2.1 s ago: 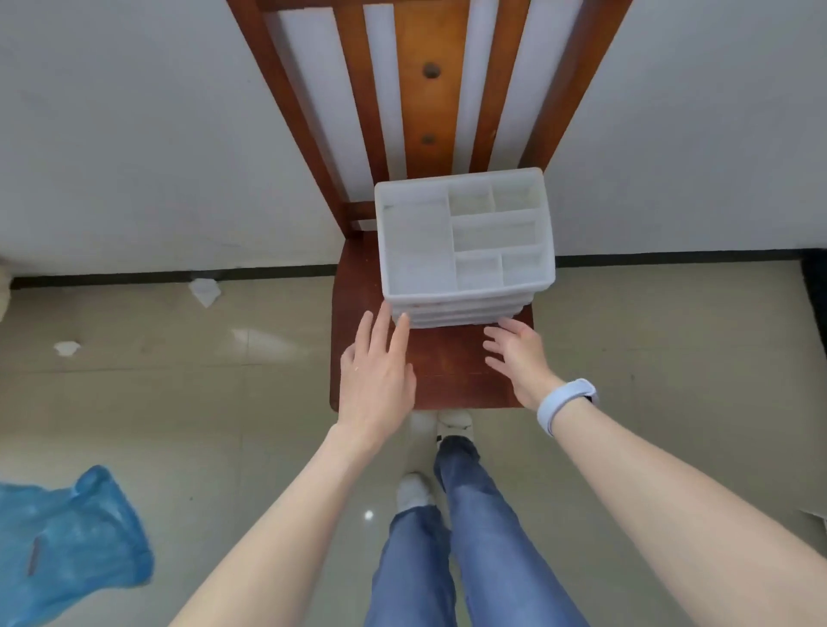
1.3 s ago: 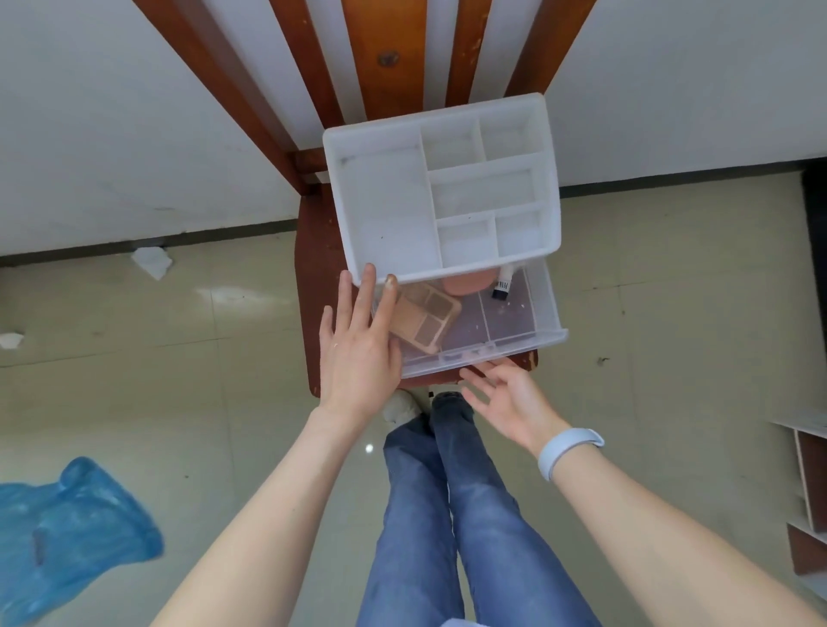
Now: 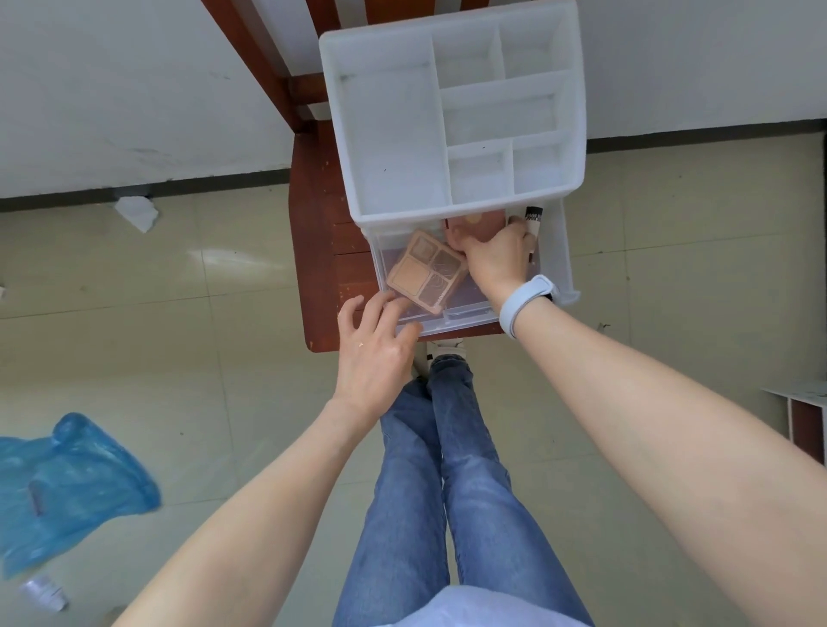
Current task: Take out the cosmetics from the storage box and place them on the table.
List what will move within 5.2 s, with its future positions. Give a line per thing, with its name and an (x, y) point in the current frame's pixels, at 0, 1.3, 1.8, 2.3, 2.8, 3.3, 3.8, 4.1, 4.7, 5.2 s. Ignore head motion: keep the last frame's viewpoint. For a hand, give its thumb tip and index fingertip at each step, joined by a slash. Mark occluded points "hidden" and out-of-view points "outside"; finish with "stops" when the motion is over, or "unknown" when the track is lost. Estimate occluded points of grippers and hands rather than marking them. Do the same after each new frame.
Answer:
clear plastic drawer: (468, 278) (468, 278) (468, 278) (468, 278) (470, 276) (467, 245) (445, 234) (445, 234) hidden hidden
pink cushion compact: (474, 229) (443, 280) (418, 300) (350, 323) (365, 336) (349, 352) (304, 403) (303, 578) outside outside
peach eyeshadow palette: (426, 271) (412, 282) (389, 281) (317, 310) (328, 322) (312, 341) (257, 409) (264, 605) outside outside
black and white lip gloss tube: (532, 229) (532, 229) (532, 229) (502, 240) (548, 321) (517, 297) (478, 290) (308, 566) outside outside
left hand: (394, 337)/(404, 333) (416, 337)/(372, 272) (410, 289)/(370, 255) (343, 309)/(299, 277) (359, 321)/(316, 289) (343, 340)/(299, 309) (282, 396)/(230, 382) (270, 593)/(226, 597) outside outside
right hand: (453, 228)/(502, 221) (449, 282)/(458, 254) (440, 299)/(437, 270) (511, 251)/(528, 230) (528, 319)/(523, 322) (497, 281)/(492, 257) (449, 260)/(436, 252) (306, 523)/(301, 527) outside outside

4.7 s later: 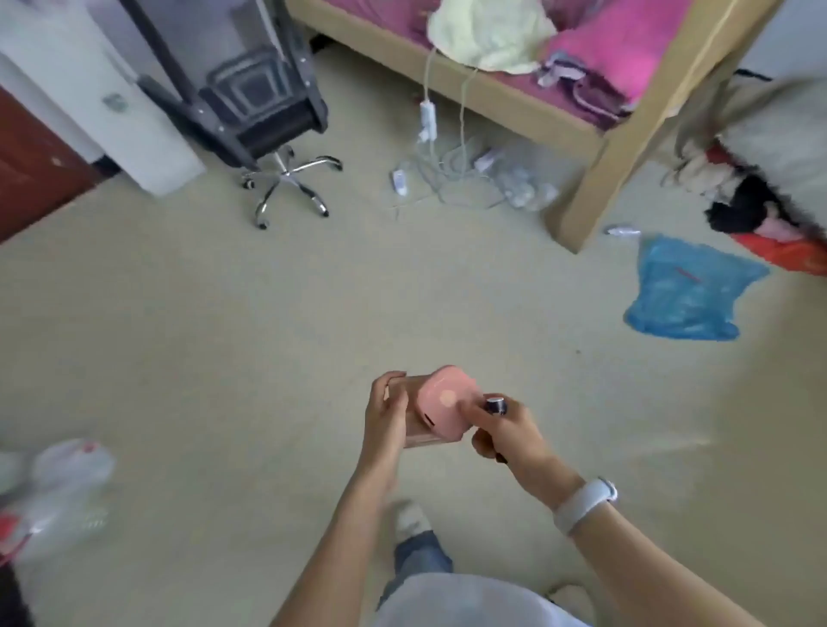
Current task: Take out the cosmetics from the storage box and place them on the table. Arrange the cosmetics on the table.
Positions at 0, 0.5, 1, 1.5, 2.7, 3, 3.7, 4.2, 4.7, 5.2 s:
pink cushion compact: (448, 401) (265, 229) (144, 113) (53, 47) outside outside outside (29, 15) outside outside
peach eyeshadow palette: (420, 414) (182, 259) (53, 117) outside outside outside stops
black and white lip gloss tube: (495, 407) (259, 199) (118, 62) outside outside outside outside outside outside outside
left hand: (402, 383)/(409, 376) (167, 258)/(159, 244) (36, 122)/(27, 113) outside outside outside/(2, 6) outside/(1, 3) (19, 23)/(7, 26) stops
right hand: (460, 407)/(474, 417) (259, 217)/(266, 214) (140, 100)/(133, 93) (45, 33)/(40, 28) outside outside outside outside outside (51, 3)/(41, 5)

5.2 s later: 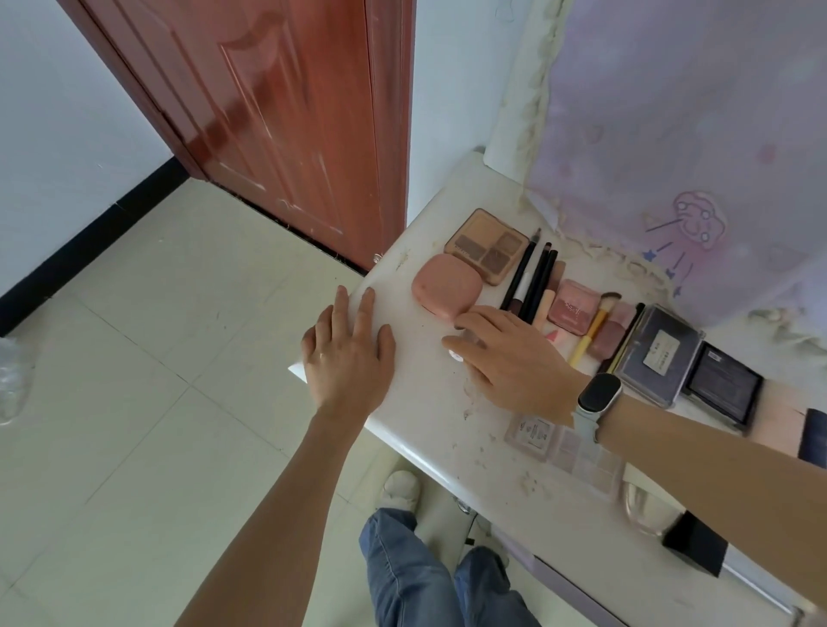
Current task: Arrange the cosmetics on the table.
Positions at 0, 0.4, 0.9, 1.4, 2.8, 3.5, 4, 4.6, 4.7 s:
pink cushion compact: (447, 286) (437, 287) (429, 304) (427, 325) (510, 452) (450, 362) (423, 288) (430, 270) (439, 260)
black and white lip gloss tube: (457, 352) (474, 393) stops
left hand: (377, 327)/(360, 296) (378, 323)/(359, 284) (380, 329)/(363, 290) (377, 328)/(360, 288) (493, 413)/(541, 431) (396, 333)/(444, 346) (427, 317)/(423, 268) (430, 305)/(422, 256) (438, 295)/(430, 246)
right hand: (482, 361)/(460, 345) (445, 311)/(455, 269) (431, 332)/(427, 289) (423, 346)/(419, 300) (512, 485)/(509, 421) (516, 300)/(534, 345) (444, 232)/(467, 267) (469, 262)/(482, 222) (479, 249)/(498, 197)

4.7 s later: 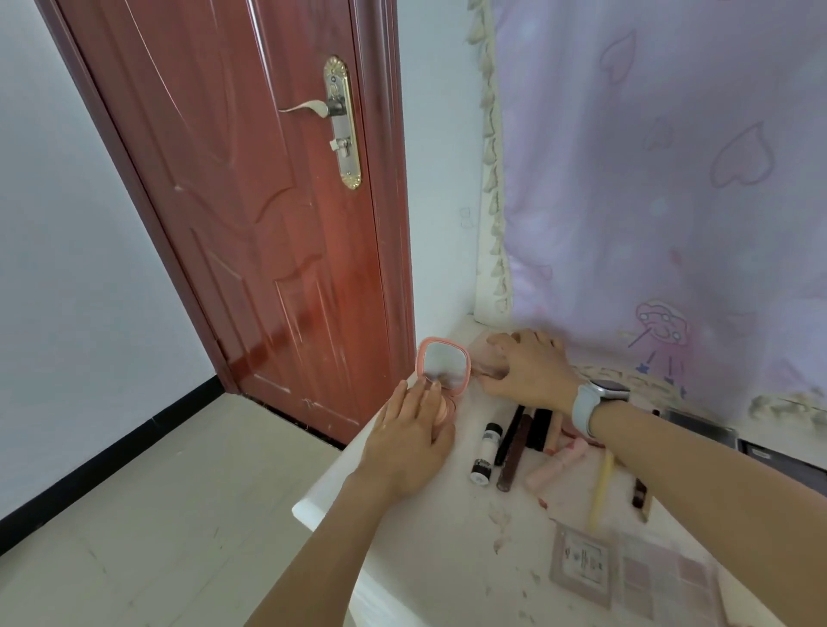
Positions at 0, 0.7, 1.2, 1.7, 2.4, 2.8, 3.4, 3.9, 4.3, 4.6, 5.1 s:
pink cushion compact: (442, 381) (494, 323) (491, 342) stops
peach eyeshadow palette: (488, 358) (558, 328) (557, 336) (534, 417) (574, 429) (507, 451) (418, 482) (418, 481) (412, 494) (436, 495) (426, 412)
black and white lip gloss tube: (486, 454) (486, 454) (486, 454) (443, 426) (497, 442) hidden hidden hidden (496, 446) stops
left hand: (446, 419)/(433, 376) (494, 355)/(502, 328) (460, 343)/(460, 323) (434, 428)/(432, 425) (490, 444)/(485, 414) (470, 418)/(524, 435) (386, 421)/(428, 441) (338, 441)/(387, 398) (361, 434)/(415, 419) (383, 437)/(456, 455) (426, 436)/(388, 421)
right hand: (478, 374)/(487, 334) (557, 317)/(566, 292) (564, 324)/(567, 304) (549, 395)/(550, 363) (584, 414)/(584, 381) (484, 513)/(496, 385) (482, 492)/(442, 456) (440, 513)/(449, 482) (446, 508)/(431, 480) (473, 411)/(461, 421) (469, 360)/(460, 364)

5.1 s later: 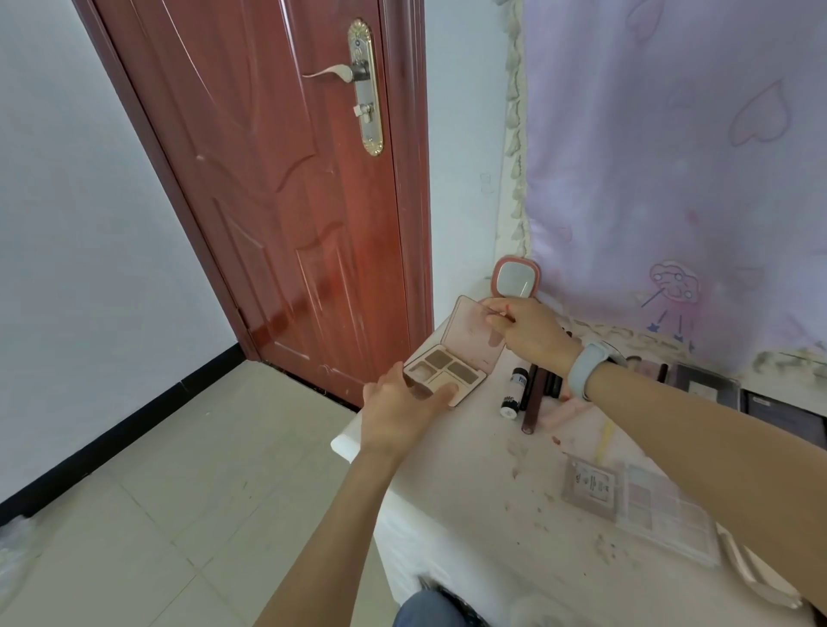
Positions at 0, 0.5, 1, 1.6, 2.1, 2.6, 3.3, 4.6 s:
black and white lip gloss tube: (514, 393) (514, 393) (514, 402) (578, 438) (573, 460) (570, 451) (554, 457) (414, 386)
left hand: (451, 382)/(415, 371) (450, 400)/(388, 356) (458, 401)/(392, 361) (548, 454)/(536, 411) (566, 477)/(566, 454) (546, 461)/(553, 447) (546, 463)/(547, 443) (417, 388)/(418, 383)
right hand: (491, 315)/(482, 320) (489, 317)/(489, 325) (496, 405)/(497, 367) (583, 429)/(573, 417) (598, 427)/(610, 474) (594, 416)/(571, 429) (584, 448)/(583, 469) (437, 404)/(439, 401)

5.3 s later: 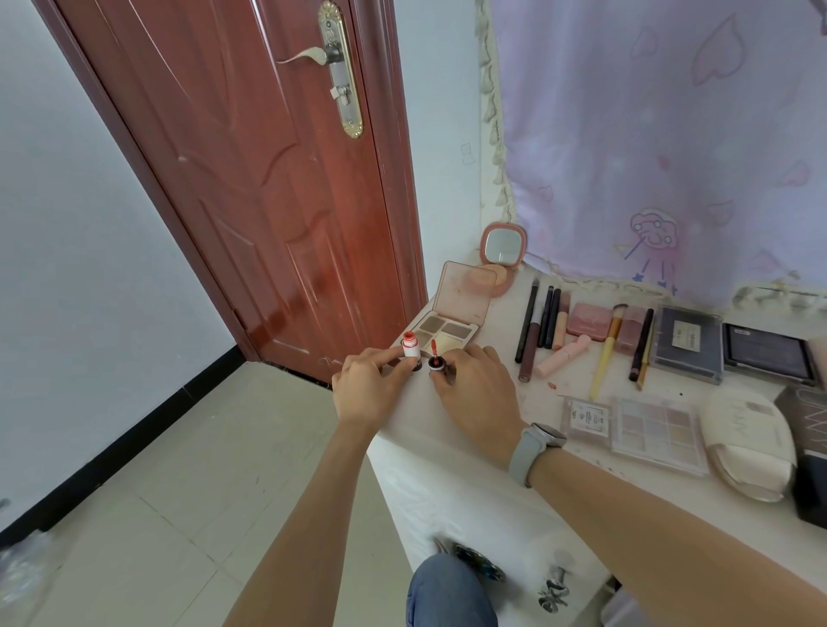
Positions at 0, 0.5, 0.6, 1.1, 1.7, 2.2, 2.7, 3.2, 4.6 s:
long black makeup pencil: (527, 321) (527, 321) (527, 321) (527, 321) (527, 321) (532, 306) (604, 250) (624, 355) (487, 346)
left hand: (412, 354)/(411, 347) (412, 361)/(411, 355) (411, 362)/(411, 356) (406, 369)/(393, 349) (506, 424)/(505, 408) (508, 421)/(508, 410) (508, 420)/(510, 405) (564, 403)/(571, 387) (433, 405)/(435, 414)
right hand: (437, 362)/(442, 362) (432, 362)/(437, 354) (431, 364)/(437, 355) (433, 376)/(444, 359) (506, 348)/(519, 339) (528, 341)/(529, 338) (643, 220)/(631, 216) (662, 312)/(664, 314) (495, 372)/(471, 344)

